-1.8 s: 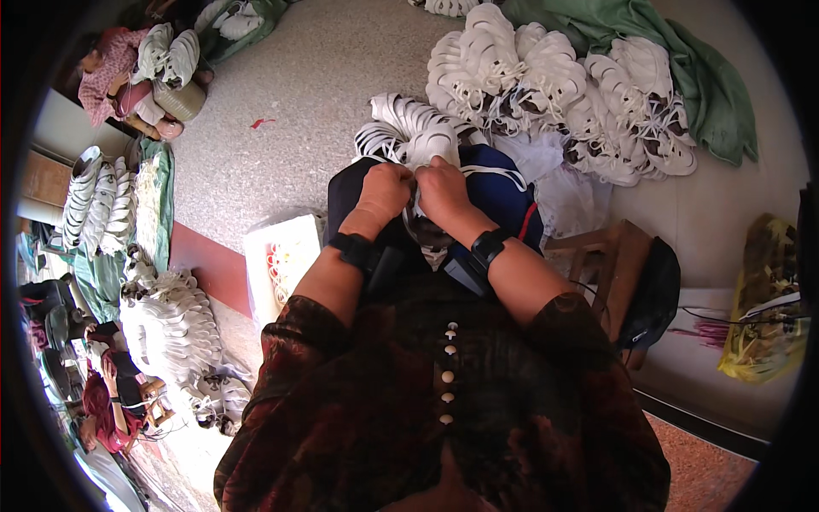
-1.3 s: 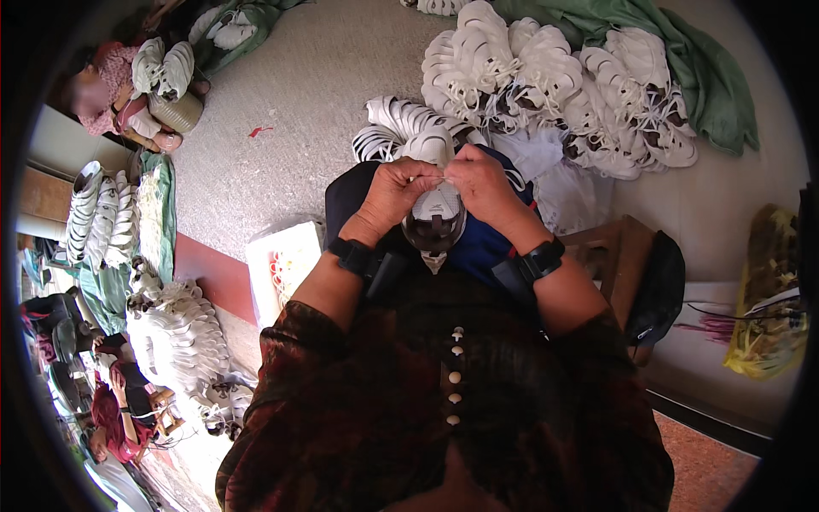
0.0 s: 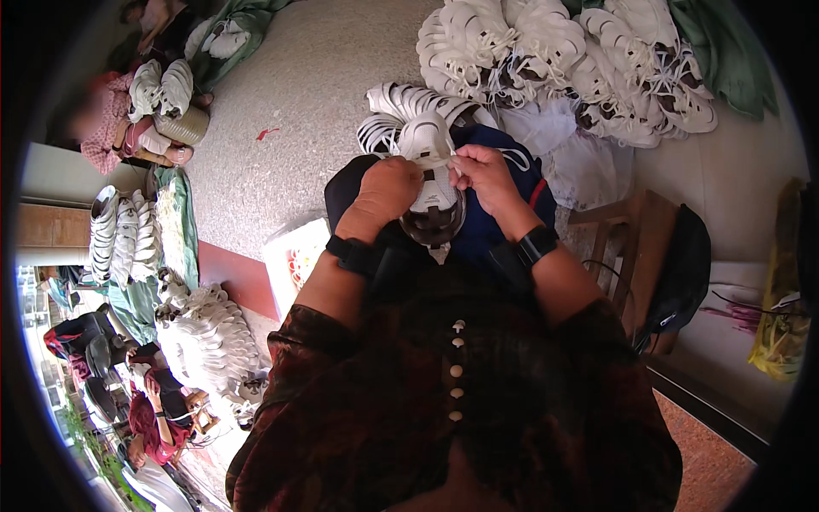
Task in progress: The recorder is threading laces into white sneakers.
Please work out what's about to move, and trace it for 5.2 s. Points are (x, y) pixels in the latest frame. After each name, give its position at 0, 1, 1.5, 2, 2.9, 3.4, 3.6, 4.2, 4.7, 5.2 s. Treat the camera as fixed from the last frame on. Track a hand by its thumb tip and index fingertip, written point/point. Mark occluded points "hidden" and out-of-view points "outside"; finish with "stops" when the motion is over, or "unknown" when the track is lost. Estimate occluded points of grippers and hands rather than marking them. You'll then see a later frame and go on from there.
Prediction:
white shoelace: (436, 161) (435, 166) (437, 163) (437, 162) (441, 159) (438, 167) (437, 166) (431, 166) (478, 152) (481, 151)
left hand: (413, 180)/(409, 180) (423, 176)/(422, 176) (422, 178)/(422, 178) (422, 177)/(422, 174) (419, 194)/(419, 189) (416, 199)/(417, 193) (417, 200)/(419, 194) (429, 213)/(425, 207) (411, 177)/(415, 175) (408, 168)/(410, 165)
right hand: (453, 157)/(449, 164) (441, 164)/(440, 173) (439, 166)/(437, 170) (441, 169)/(446, 170) (452, 167)/(451, 172) (452, 171)/(453, 173) (451, 172)/(452, 174) (442, 175)/(441, 176) (436, 179)/(433, 180) (428, 177)/(422, 172)

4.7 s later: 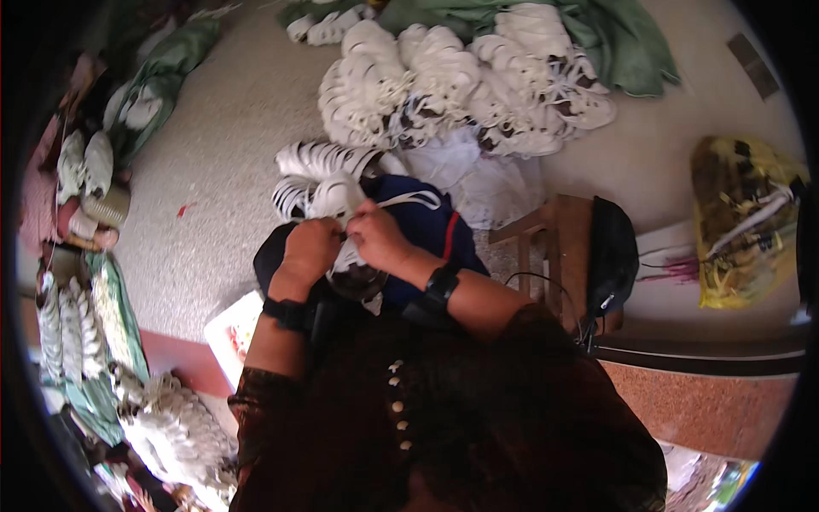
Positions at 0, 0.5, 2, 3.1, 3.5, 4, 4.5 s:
white shoelace: (390, 201) (393, 199) (345, 229) stops
left hand: (332, 237)/(336, 234) (328, 229)/(329, 225) (193, 321)/(195, 325) (313, 235)/(313, 240) (281, 251)/(272, 247) (326, 255)/(320, 239) (324, 227)/(324, 225)
right hand: (356, 235)/(353, 236) (348, 234)/(342, 230) (499, 183)/(497, 180) (370, 216)/(380, 220) (467, 179)/(468, 166) (398, 223)/(394, 207) (376, 220)/(375, 217)

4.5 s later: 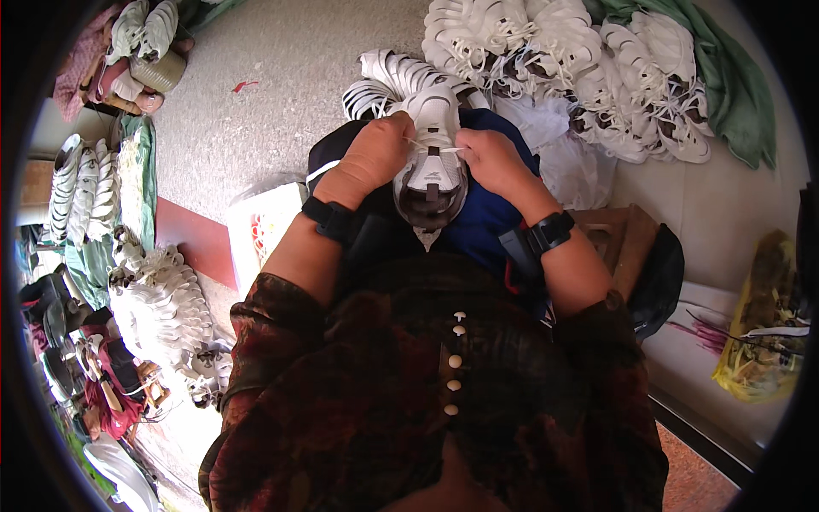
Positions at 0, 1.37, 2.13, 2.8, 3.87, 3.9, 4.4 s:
left hand: (406, 138)/(407, 136) (415, 186)/(411, 182) (403, 154)/(402, 150) (401, 139)/(400, 138) (393, 164)/(390, 160) (393, 163)/(391, 159) (400, 162)/(402, 156)
right hand: (464, 152)/(464, 148) (471, 168)/(461, 156) (447, 155)/(449, 152) (457, 150)/(454, 143) (450, 155)/(451, 147) (450, 155)/(451, 148) (464, 154)/(458, 144)

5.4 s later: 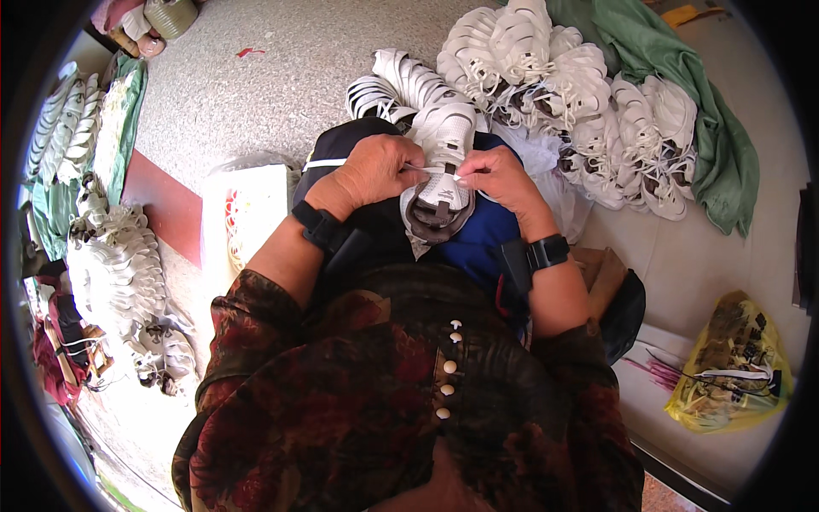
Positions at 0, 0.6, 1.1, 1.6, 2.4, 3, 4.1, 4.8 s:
left hand: (416, 176)/(415, 168) (417, 167)/(415, 161) (379, 126)/(378, 118) (407, 169)/(415, 161) (414, 169)/(435, 156) (412, 164)/(412, 160) (195, 205)/(195, 204) (383, 188)/(384, 188)
right hand: (460, 184)/(458, 176) (477, 152)/(482, 159) (462, 176)/(472, 174) (465, 182)/(475, 175) (460, 175)/(461, 180) (478, 185)/(479, 180) (627, 230)/(627, 233) (489, 194)/(493, 200)

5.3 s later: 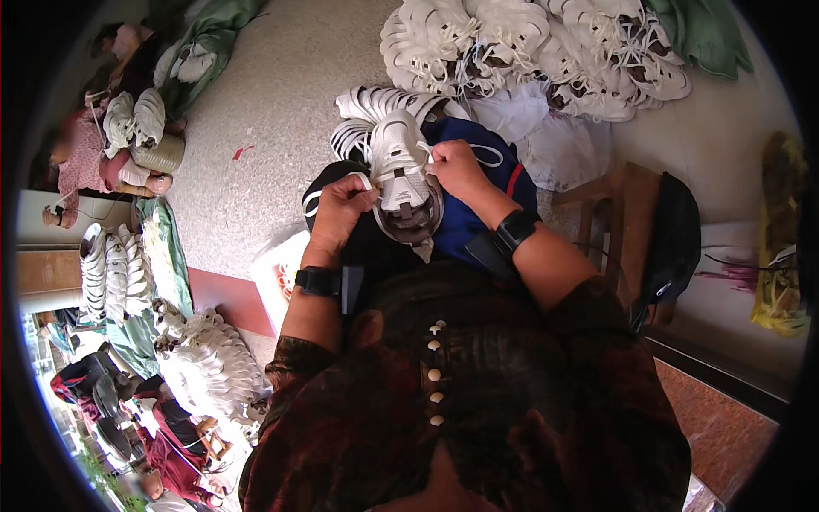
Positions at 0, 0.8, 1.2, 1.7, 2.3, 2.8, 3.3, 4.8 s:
white shoelace: (404, 168) (419, 163) (411, 167) (383, 175) (388, 171) (380, 166) (406, 178) (403, 175)
left hand: (376, 192)/(373, 197) (419, 184)/(414, 181) (383, 194)/(380, 191) (372, 186)/(369, 179) (383, 174)/(378, 173) (389, 188)/(384, 189) (381, 194)/(375, 189) (279, 242)/(277, 243)
right hand: (430, 169)/(440, 169) (428, 178)/(428, 176) (431, 178)/(436, 176) (399, 189)/(399, 187) (408, 191)/(397, 179) (400, 182)/(396, 178) (465, 178)/(472, 179) (550, 138)/(553, 141)

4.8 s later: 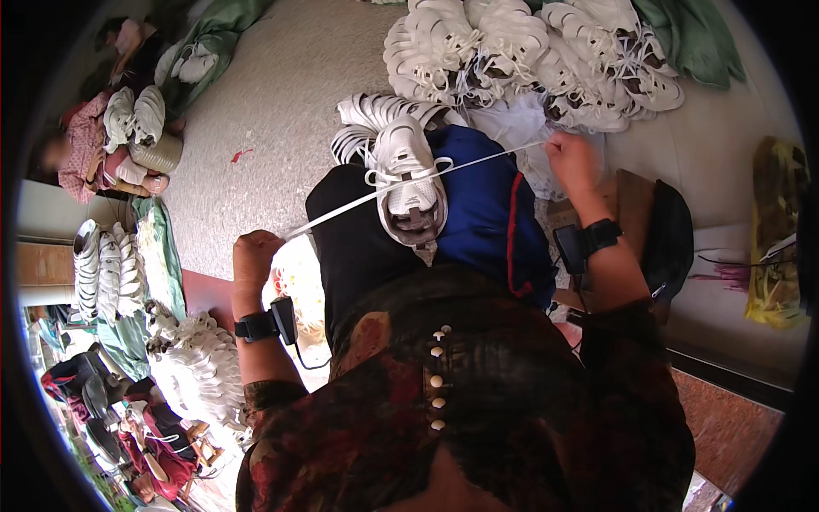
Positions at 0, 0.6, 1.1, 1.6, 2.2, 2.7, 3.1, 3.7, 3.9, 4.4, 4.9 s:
white sneaker upper: (409, 182) (409, 175) (412, 175) (411, 177) (411, 180) (409, 176) (408, 174) (407, 174) (410, 174) (453, 143) (406, 181)
white shoelace: (408, 179) (417, 175) (420, 174) (424, 174) (415, 176) (391, 184) (386, 182) (394, 173) (408, 177) (410, 171) (413, 164)
left hand: (281, 243)/(279, 244) (420, 200)/(423, 202) (422, 206)/(426, 202) (411, 190)/(415, 184) (389, 199)/(384, 200) (354, 184)/(353, 183) (382, 186)/(381, 185) (388, 200)/(381, 190) (385, 202)/(367, 175) (354, 191)/(345, 179) (353, 190)/(354, 187)
right hand: (549, 146)/(552, 149) (442, 177)/(449, 184) (444, 179)/(447, 181) (438, 190)/(441, 184) (438, 190)/(445, 196) (401, 204)/(400, 207) (403, 202)/(398, 201) (402, 200)/(402, 204) (425, 240)/(428, 237) (466, 165)/(464, 142) (427, 234)/(424, 224)

